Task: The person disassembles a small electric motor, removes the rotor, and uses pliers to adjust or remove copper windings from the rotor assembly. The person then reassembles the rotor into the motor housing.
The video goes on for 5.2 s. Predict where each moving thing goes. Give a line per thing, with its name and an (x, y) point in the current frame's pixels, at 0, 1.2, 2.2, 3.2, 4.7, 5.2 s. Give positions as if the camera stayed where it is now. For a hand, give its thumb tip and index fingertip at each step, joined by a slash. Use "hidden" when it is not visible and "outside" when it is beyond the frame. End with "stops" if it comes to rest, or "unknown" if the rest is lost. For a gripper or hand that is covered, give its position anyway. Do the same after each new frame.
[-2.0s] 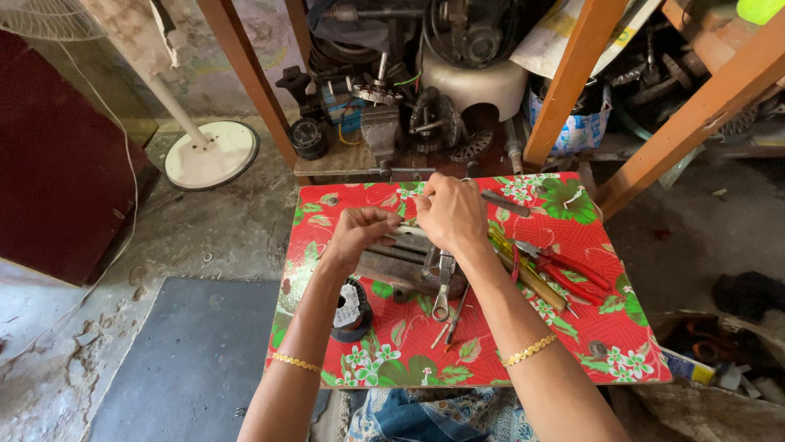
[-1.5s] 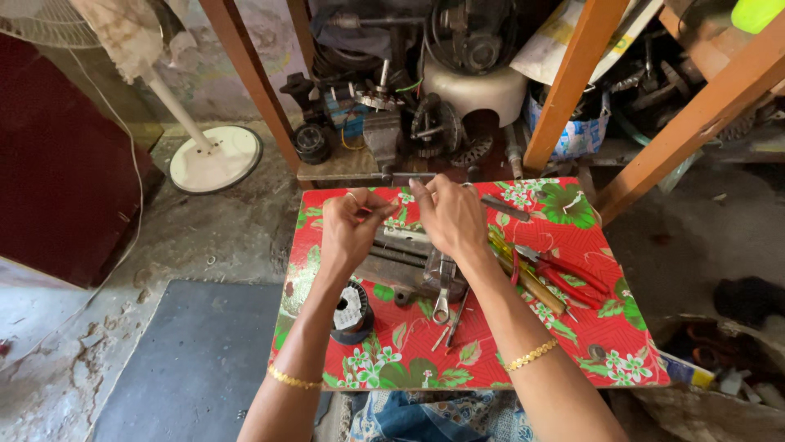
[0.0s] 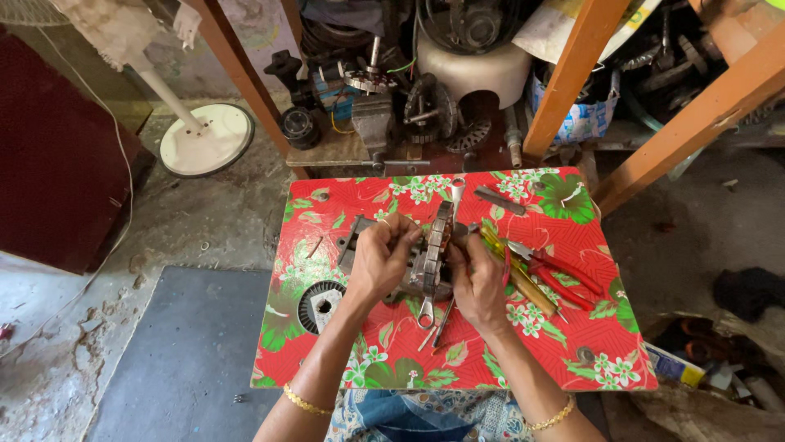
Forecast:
round motor rotor with copper windings and shaft: (438, 247) (451, 226) (459, 243) (448, 246) stops
left hand: (415, 236)/(415, 241) (436, 213)/(435, 220) (433, 243)/(438, 248) (427, 246)/(430, 250) (396, 250)/(393, 246) (439, 258)/(442, 249)
right hand: (453, 249)/(452, 246) (462, 218)/(451, 228) (477, 243)/(471, 241) (452, 209)/(440, 215) (467, 198)/(446, 202) (461, 200)/(444, 205)

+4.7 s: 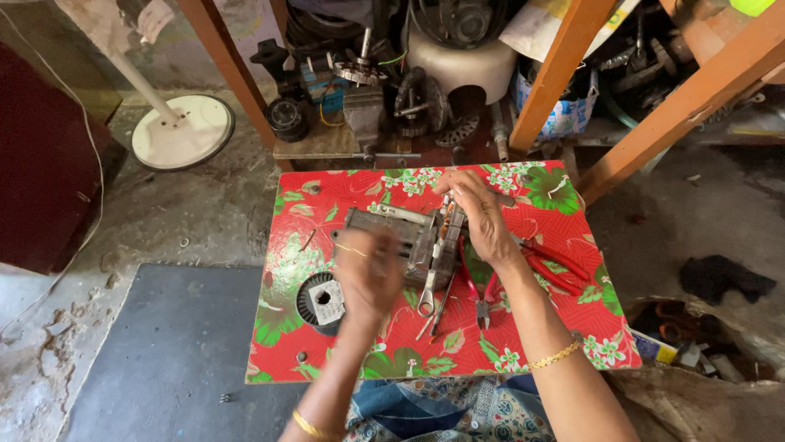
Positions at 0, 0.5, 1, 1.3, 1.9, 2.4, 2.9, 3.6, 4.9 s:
round motor rotor with copper windings and shaft: (449, 236) (449, 236) (444, 218) (440, 214) (442, 215) (446, 210) (452, 232) (437, 225) (432, 216)
left hand: (394, 240)/(392, 236) (434, 248)/(437, 240) (444, 258)/(426, 222) (437, 257)/(427, 225) (442, 245)/(428, 219) (442, 234)/(429, 219) (429, 235)/(433, 226) (447, 241)/(431, 220) (438, 231)/(428, 230)
right hand: (462, 188)/(441, 193) (457, 190)/(439, 195) (455, 233)/(464, 211) (449, 236)/(454, 227) (461, 202)/(466, 185) (471, 178)/(459, 171) (482, 197)/(474, 192) (459, 208)/(465, 190) (404, 232)/(452, 179)

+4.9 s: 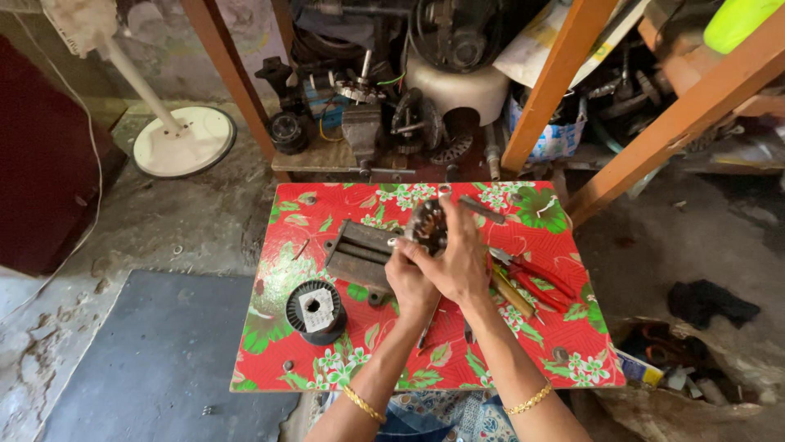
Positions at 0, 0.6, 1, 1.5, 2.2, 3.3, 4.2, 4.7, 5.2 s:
round motor rotor with copper windings and shaft: (429, 230) (472, 231) (457, 234) (453, 226) (446, 225) (444, 217) stops
left hand: (434, 245)/(425, 244) (488, 282)/(473, 254) (475, 294)/(459, 259) (470, 253)/(427, 198) (482, 229)/(403, 196) (457, 223)/(399, 194) (450, 223)/(401, 195) (453, 224)/(404, 193) (458, 226)/(404, 194)
right hand: (402, 244)/(450, 194) (467, 234)/(476, 201) (485, 219)/(468, 189) (476, 207)/(450, 188) (459, 200)/(438, 181) (472, 215)/(476, 182) (463, 218)/(473, 217) (463, 219)/(470, 219) (461, 219)/(474, 206)

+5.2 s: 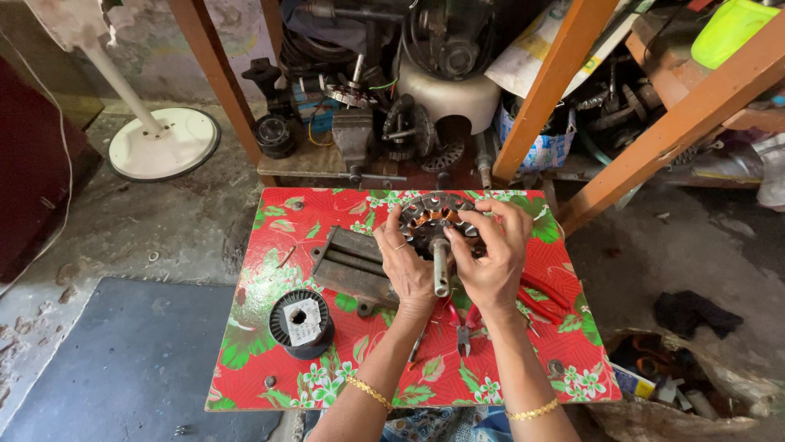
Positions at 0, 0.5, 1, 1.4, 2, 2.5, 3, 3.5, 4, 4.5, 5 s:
left hand: (448, 238)/(394, 205) (443, 235)/(393, 204) (439, 234)/(395, 204) (444, 236)/(396, 205) (445, 239)/(396, 206) (446, 239)/(394, 205) (470, 248)/(403, 204) stops
right hand: (452, 231)/(465, 218) (451, 231)/(455, 226) (446, 236)/(450, 234) (450, 237)/(448, 232) (458, 231)/(465, 226) (468, 226)/(472, 217) (462, 225)/(465, 198) (463, 228)/(462, 199) (468, 222)/(460, 195) (467, 236)/(465, 196) (457, 231)/(467, 205)

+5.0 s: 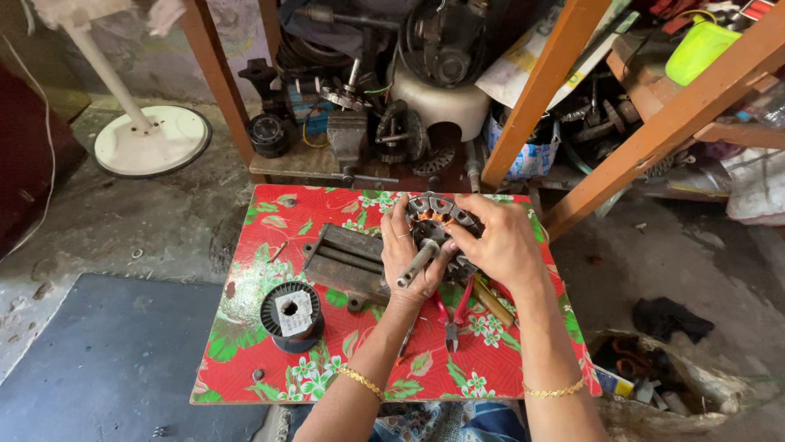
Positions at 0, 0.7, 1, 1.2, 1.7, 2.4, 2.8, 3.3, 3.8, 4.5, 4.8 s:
left hand: (460, 240)/(400, 194) (451, 239)/(396, 193) (444, 240)/(400, 193) (441, 239)/(399, 196) (458, 240)/(400, 196) (450, 241)/(395, 197) (451, 240)/(399, 197) (455, 243)/(399, 197) (462, 245)/(401, 199) stops
right hand: (450, 225)/(459, 200) (448, 229)/(454, 188) (445, 238)/(437, 216) (443, 231)/(447, 217) (450, 228)/(459, 228) (451, 224)/(459, 220) (453, 227)/(462, 215) (454, 224)/(466, 218) (459, 222)/(468, 219) (473, 213)/(480, 215) (465, 225)/(477, 205)

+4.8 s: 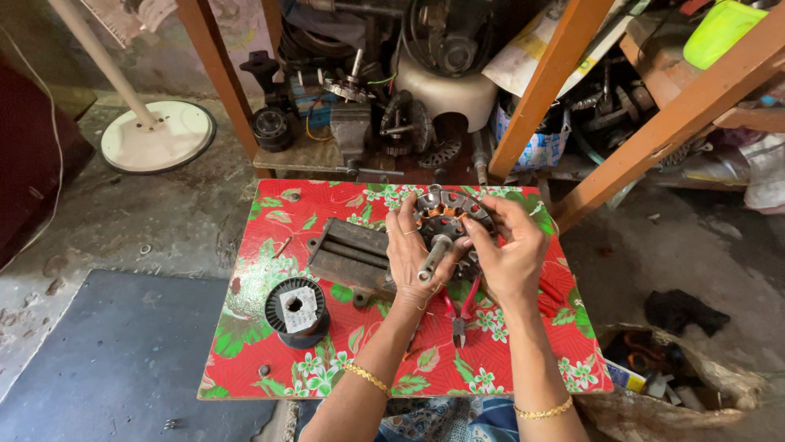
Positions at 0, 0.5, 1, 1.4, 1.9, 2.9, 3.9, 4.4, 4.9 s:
round motor rotor with copper windings and shaft: (450, 231) (451, 232) (452, 231) (453, 232) (453, 233) (455, 234) (478, 234) (440, 227) (444, 228)
left hand: (473, 241)/(411, 195) (474, 241)/(413, 195) (476, 241)/(415, 194) (476, 242)/(414, 194) (475, 243)/(414, 194) (478, 247)/(415, 195) (470, 271)/(398, 211) (476, 255)/(396, 201) (475, 244)/(401, 196)
right hand: (473, 221)/(485, 201) (477, 214)/(483, 203) (480, 217)/(483, 205) (483, 217)/(484, 205) (475, 220)/(485, 210) (482, 229)/(487, 219) (519, 209)/(516, 212) (496, 231)/(475, 221) (503, 221)/(489, 200)

